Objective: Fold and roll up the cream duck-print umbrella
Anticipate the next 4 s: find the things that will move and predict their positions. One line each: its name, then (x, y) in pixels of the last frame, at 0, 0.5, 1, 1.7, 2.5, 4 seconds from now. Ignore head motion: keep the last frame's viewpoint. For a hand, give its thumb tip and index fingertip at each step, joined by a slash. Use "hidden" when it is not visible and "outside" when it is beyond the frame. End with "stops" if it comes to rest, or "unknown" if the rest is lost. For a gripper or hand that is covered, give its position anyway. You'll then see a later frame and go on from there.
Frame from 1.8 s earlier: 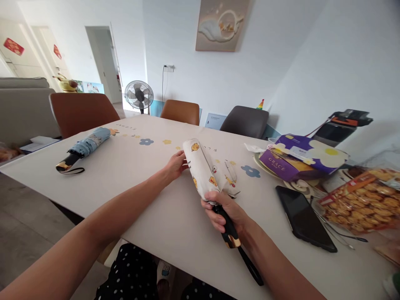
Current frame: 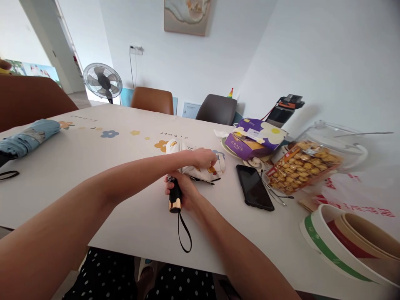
cream duck-print folding umbrella: (181, 170) (179, 165) (177, 166) (181, 164) (177, 165) (174, 164)
left hand: (212, 163)/(215, 160) (167, 136)/(172, 136) (175, 150)/(182, 145) (175, 143)/(177, 140) (143, 175)/(150, 174) (165, 134)/(176, 141)
right hand: (167, 172)/(170, 173) (165, 169)/(170, 172) (163, 172)/(167, 174) (169, 170)/(173, 172) (173, 172)/(176, 174) (167, 180)/(170, 186)

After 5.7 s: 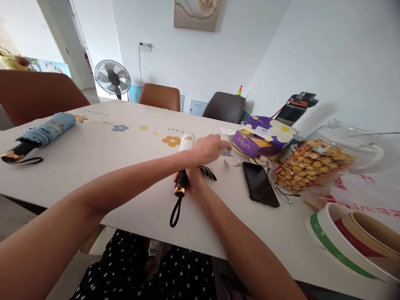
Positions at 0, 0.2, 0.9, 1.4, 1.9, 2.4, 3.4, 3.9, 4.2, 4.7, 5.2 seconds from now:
cream duck-print folding umbrella: (187, 155) (192, 157) (187, 157) (184, 157) (184, 158) (183, 157) (183, 158) (181, 157) (176, 158) (184, 162) (181, 165)
left hand: (221, 146)/(229, 150) (194, 126)/(199, 130) (164, 161)/(167, 145) (139, 134)/(132, 128) (176, 169)/(184, 157) (171, 160)/(179, 161) (181, 148)/(179, 143) (181, 132)/(188, 138) (176, 135)/(184, 143) (181, 141)/(178, 131) (207, 168)/(212, 169)
right hand: (178, 161)/(179, 165) (177, 159)/(179, 164) (178, 159)/(180, 164) (188, 151)/(182, 162) (184, 156)/(181, 163) (183, 161)/(182, 165) (174, 168)/(177, 170) (176, 167)/(178, 172) (170, 165)/(170, 168) (173, 163)/(173, 168) (174, 168)/(174, 168)

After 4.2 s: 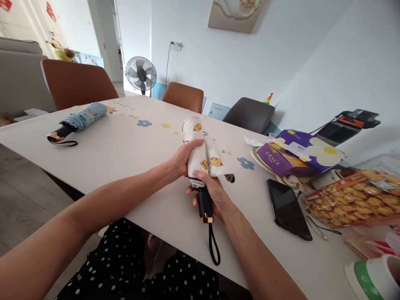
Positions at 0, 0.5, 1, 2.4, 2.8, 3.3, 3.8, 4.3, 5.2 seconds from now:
cream duck-print folding umbrella: (199, 163) (206, 169) (202, 171) (209, 165) (204, 165) (191, 172) (202, 165) (218, 160) (216, 159)
left hand: (204, 140)/(209, 149) (206, 146)/(203, 135) (228, 179)/(232, 180) (180, 160)/(184, 168) (179, 146)/(184, 145) (176, 133)/(170, 141) (185, 138)/(183, 136) (224, 141)/(221, 148) (214, 149)/(209, 156)
right hand: (195, 171)/(192, 173) (196, 168)/(195, 174) (196, 173)/(196, 174) (218, 160)/(204, 175) (199, 171)/(203, 177) (185, 181)/(189, 178) (196, 174)/(199, 178) (207, 170)/(210, 171) (210, 165)/(208, 178)

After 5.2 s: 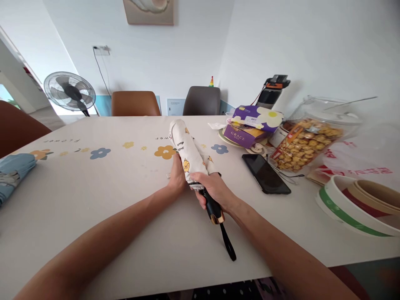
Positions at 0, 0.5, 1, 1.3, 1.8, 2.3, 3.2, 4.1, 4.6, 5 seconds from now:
cream duck-print folding umbrella: (194, 165) (190, 165) (192, 166) (194, 165) (194, 168) (200, 161) (194, 168) (196, 173) (193, 174) (200, 173)
right hand: (191, 175)/(195, 189) (188, 177)/(189, 192) (192, 174)/(191, 184) (195, 172)/(196, 183) (194, 173)/(197, 181) (200, 166)/(200, 177) (188, 176)/(187, 178) (190, 171)/(188, 177) (190, 175)/(186, 177) (189, 172)/(189, 177)

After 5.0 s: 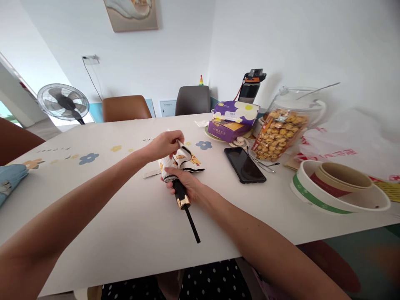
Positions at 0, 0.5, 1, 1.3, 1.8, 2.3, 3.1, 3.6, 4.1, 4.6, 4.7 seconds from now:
cream duck-print folding umbrella: (176, 167) (173, 166) (167, 169) (165, 172) (171, 167) (174, 165) (173, 167) (171, 171) (174, 170) (169, 166) (171, 166)
left hand: (178, 148)/(185, 147) (148, 169)/(149, 168) (138, 161)/(139, 157) (140, 148)/(141, 153) (142, 151)/(139, 146) (169, 144)/(171, 146) (168, 149)/(166, 153) (194, 160)/(204, 159) (178, 138)/(185, 135) (150, 156)/(153, 155) (153, 158)/(155, 156)
right hand: (165, 168)/(167, 173) (166, 163)/(168, 170) (161, 172)/(167, 177) (159, 178)/(165, 181) (165, 172)/(171, 176) (167, 172)/(170, 177) (166, 165)/(165, 171) (166, 168)/(168, 172) stops

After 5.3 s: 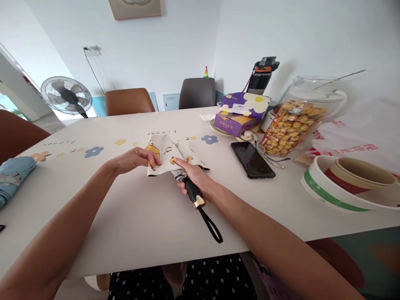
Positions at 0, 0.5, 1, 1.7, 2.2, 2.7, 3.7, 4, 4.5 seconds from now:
cream duck-print folding umbrella: (177, 164) (174, 168) (170, 167) (168, 164) (173, 170) (173, 172) (173, 166) (173, 166) (173, 170)
left hand: (153, 166)/(153, 167) (162, 145)/(162, 140) (161, 138)/(170, 143) (156, 135)/(172, 141) (159, 141)/(154, 137) (188, 159)/(198, 160) (159, 157)/(158, 159) (153, 164)/(153, 167) (154, 174)/(152, 181)
right hand: (175, 157)/(177, 169) (168, 174)/(173, 174) (164, 177)/(168, 175) (160, 172)/(161, 177) (163, 171)/(167, 175) (163, 173)/(166, 177) (165, 171)/(167, 173) (171, 159)/(171, 171) (167, 170)/(173, 177)

